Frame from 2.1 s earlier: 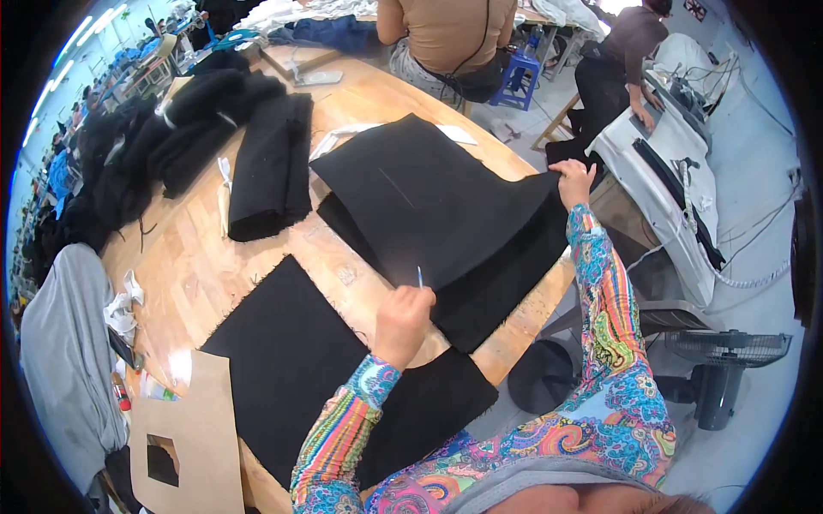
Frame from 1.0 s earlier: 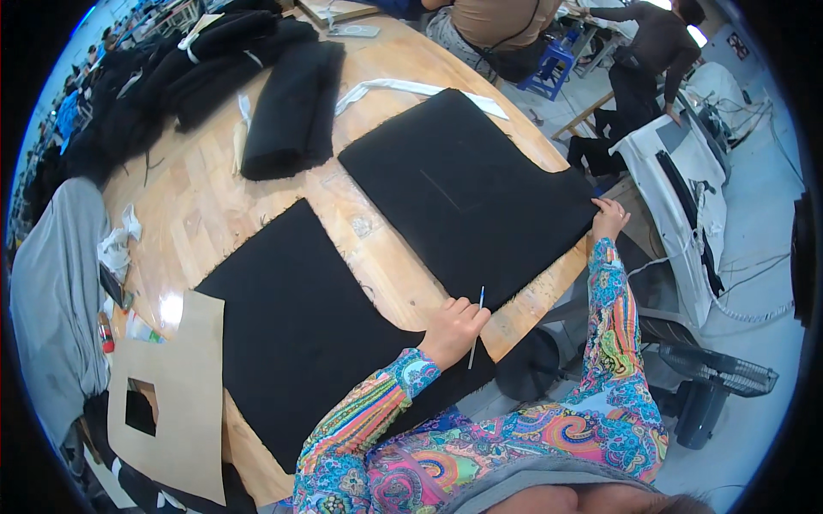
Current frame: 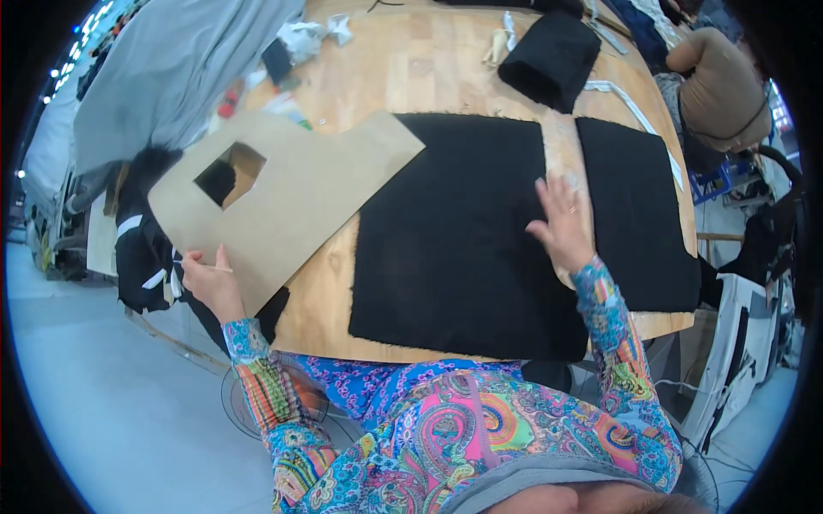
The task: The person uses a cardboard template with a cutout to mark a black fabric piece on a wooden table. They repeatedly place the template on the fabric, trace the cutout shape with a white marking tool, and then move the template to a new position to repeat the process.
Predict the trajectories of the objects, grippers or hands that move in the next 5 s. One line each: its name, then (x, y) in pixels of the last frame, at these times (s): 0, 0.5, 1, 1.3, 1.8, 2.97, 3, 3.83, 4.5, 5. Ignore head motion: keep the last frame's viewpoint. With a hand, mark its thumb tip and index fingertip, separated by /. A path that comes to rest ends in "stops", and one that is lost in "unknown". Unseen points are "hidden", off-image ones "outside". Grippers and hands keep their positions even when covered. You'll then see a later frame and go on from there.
cardboard template with cutout: (273, 199) (264, 203) (304, 202) (495, 258) (473, 249) (458, 261) stops
white marking pen with blue tip: (212, 267) (162, 277) (280, 242) (352, 224) (365, 260) (368, 271) (369, 271) (367, 283) (361, 347) (376, 267)
left hand: (219, 249)/(196, 255) (175, 251)/(163, 268) (190, 259)/(156, 289) (388, 241)/(370, 236) (378, 248)/(369, 240) (380, 258)/(373, 252) (380, 258)/(372, 252) (377, 274)/(371, 269) (371, 334)/(363, 337) (395, 287)/(390, 282)
right hand: (527, 228)/(541, 184) (438, 209)/(446, 162) (667, 117)/(632, 94) (635, 157)/(589, 161) (554, 164)/(557, 146) (420, 199)/(418, 142) (419, 199)/(418, 142) (426, 195)/(421, 139) (423, 187)/(417, 132) unknown

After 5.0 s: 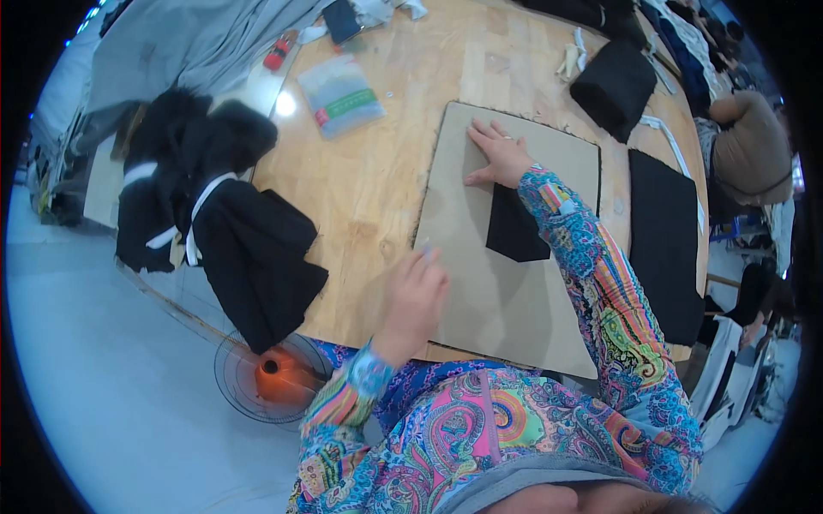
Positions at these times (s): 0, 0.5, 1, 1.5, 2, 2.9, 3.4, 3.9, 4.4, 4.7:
cardboard template with cutout: (496, 264) (497, 264) (499, 274) (504, 272) (512, 271) (496, 272) stops
white marking pen with blue tip: (424, 260) (451, 227) (462, 194) (519, 198) (516, 203) (450, 189) (453, 189) (446, 188) (451, 183) (449, 181)
left hand: (441, 283)/(438, 277) (455, 226)/(456, 215) (503, 192)/(504, 187) (533, 196)/(530, 191) (523, 195)/(521, 190) (469, 183)/(464, 182) (472, 184)/(467, 183) (468, 184)/(463, 182) (473, 182)/(466, 182) (475, 180)/(468, 181)

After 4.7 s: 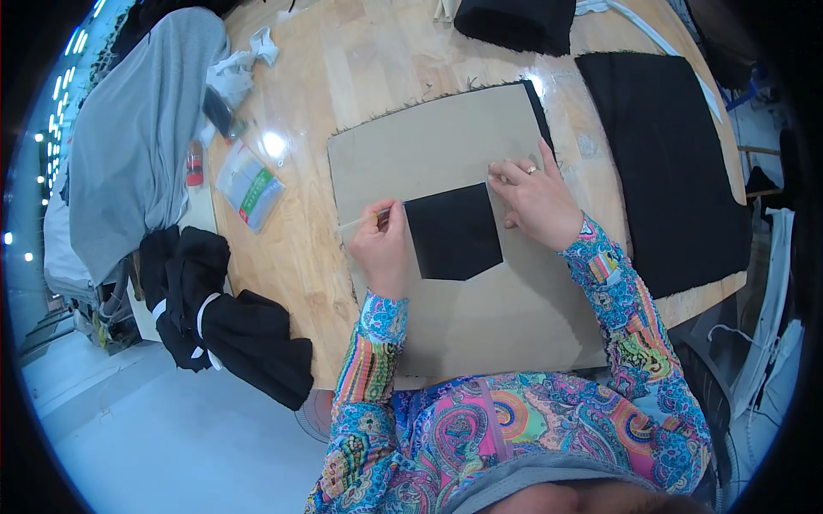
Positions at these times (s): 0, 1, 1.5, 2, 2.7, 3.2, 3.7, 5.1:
cardboard template with cutout: (463, 283) (463, 282) (464, 283) (464, 283) (491, 281) (501, 276) (485, 280) (488, 275)
white marking pen with blue tip: (370, 217) (403, 295) (436, 294) (424, 293) (465, 285) (478, 281) (459, 293) (471, 228)
left hand: (395, 202)/(392, 204) (417, 282)/(412, 278) (455, 284)/(450, 279) (436, 282)/(431, 278) (478, 283)/(476, 277) (493, 275)/(490, 267) (470, 286)/(468, 278) (483, 215)/(482, 207)

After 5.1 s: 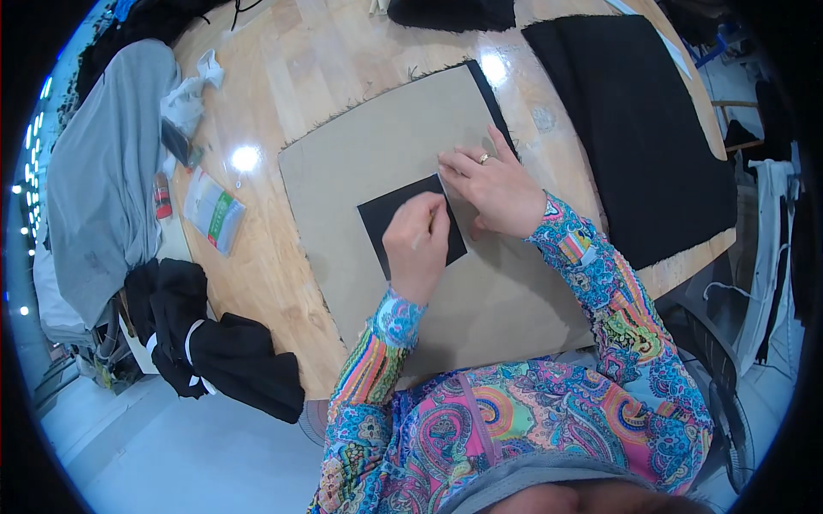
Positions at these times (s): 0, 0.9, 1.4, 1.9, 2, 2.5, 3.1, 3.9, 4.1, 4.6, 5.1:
cardboard template with cutout: (457, 267) (455, 267) (443, 264) (453, 216) (456, 214) (445, 228) (439, 237) (269, 237) (212, 244) (225, 257) (225, 257)
white marking pen with blue tip: (430, 222) (407, 201) (297, 302) (352, 343) (353, 341) (350, 335) (343, 355) (244, 384) (248, 388) (357, 348) (354, 335)
black fabric piece: (383, 218) (383, 218) (383, 218) (383, 218) (383, 218) (383, 218) (383, 218) (383, 218) (383, 218) (383, 218) (401, 302)
left hand: (441, 207)/(438, 199) (429, 184)/(426, 180) (311, 273)/(308, 262) (358, 327)/(348, 320) (362, 330)/(350, 324) (365, 325)/(355, 324) (360, 336)/(349, 335) (245, 362)/(242, 372) (236, 364)/(235, 372) (357, 368)/(351, 368) (365, 342)/(358, 344)
right hand: (480, 227)/(448, 168) (483, 226)/(452, 169) (487, 221)/(452, 165) (494, 192)/(454, 134) (493, 191)/(454, 134) (571, 79)/(589, 54) (478, 90)/(474, 60) (516, 166)/(519, 144) (512, 290)/(515, 270) (490, 341)/(477, 324) (486, 351)/(474, 319)

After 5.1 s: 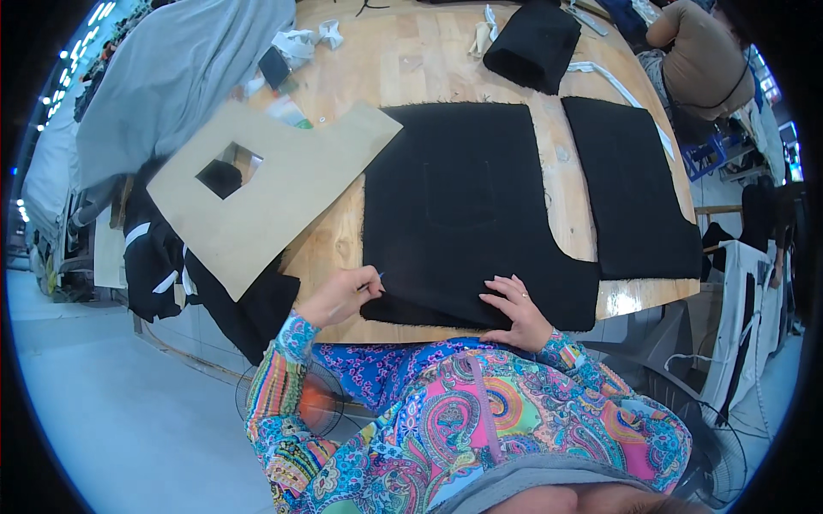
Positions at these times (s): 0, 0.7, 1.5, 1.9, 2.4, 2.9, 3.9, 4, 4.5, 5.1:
cardboard template with cutout: (264, 186) (264, 186) (264, 186) (264, 186) (264, 186) (264, 186) (264, 186) (264, 186) (287, 175) (290, 171)
white marking pen with blue tip: (369, 283) (463, 188) (614, 45) (593, 243) (589, 277) (593, 289) (383, 244) (315, 233) (231, 259) (247, 259)
black fabric piece: (463, 216) (576, 204) (683, 78) (627, 176) (625, 190) (631, 196) (638, 183) stops
left hand: (376, 295)/(371, 292) (336, 200)/(299, 222) (644, 40)/(643, 39) (604, 230)/(609, 231) (596, 269)/(600, 270) (598, 281)/(604, 280) (401, 226)/(396, 223) (337, 232)/(325, 222) (250, 248)/(219, 249) (260, 247)/(241, 248)
right hand: (484, 336)/(483, 298) (700, 277)/(706, 254) (776, 153)/(775, 144) (712, 232)/(709, 225) (696, 272)/(696, 264) (701, 278)/(701, 269) (584, 152)/(588, 133) (586, 153)/(592, 133) (466, 265)/(459, 220) (396, 252)/(372, 214)

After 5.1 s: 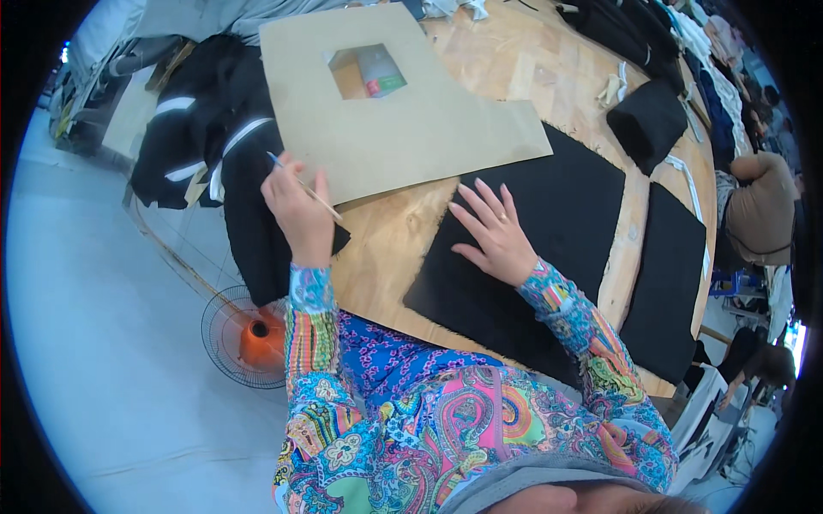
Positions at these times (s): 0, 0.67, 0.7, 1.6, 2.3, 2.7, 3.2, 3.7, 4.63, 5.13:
cardboard template with cutout: (386, 116) (382, 108) (382, 107) (541, 266) (516, 245) (513, 241) (512, 241) (506, 250) (526, 240) (548, 246)
white marking pen with blue tip: (305, 186) (292, 198) (293, 198) (432, 293) (414, 285) (418, 285) (416, 297) (404, 321) (430, 293) (464, 260)
left hand: (324, 179)/(304, 172) (305, 187)/(284, 184) (307, 187)/(287, 183) (450, 286)/(439, 278) (434, 280)/(423, 271) (437, 280)/(426, 270) (431, 289)/(422, 280) (417, 306)/(411, 304) (442, 288)/(441, 276) (473, 255)/(474, 237)
right hand: (460, 247)/(458, 201) (433, 87)/(446, 76) (435, 84)/(445, 75) (607, 284)/(623, 260) (491, 167)/(508, 134) (495, 169)/(510, 134) (496, 167)/(503, 137) (498, 163)/(500, 134) (486, 164)/(491, 136) (520, 169)/(525, 140)

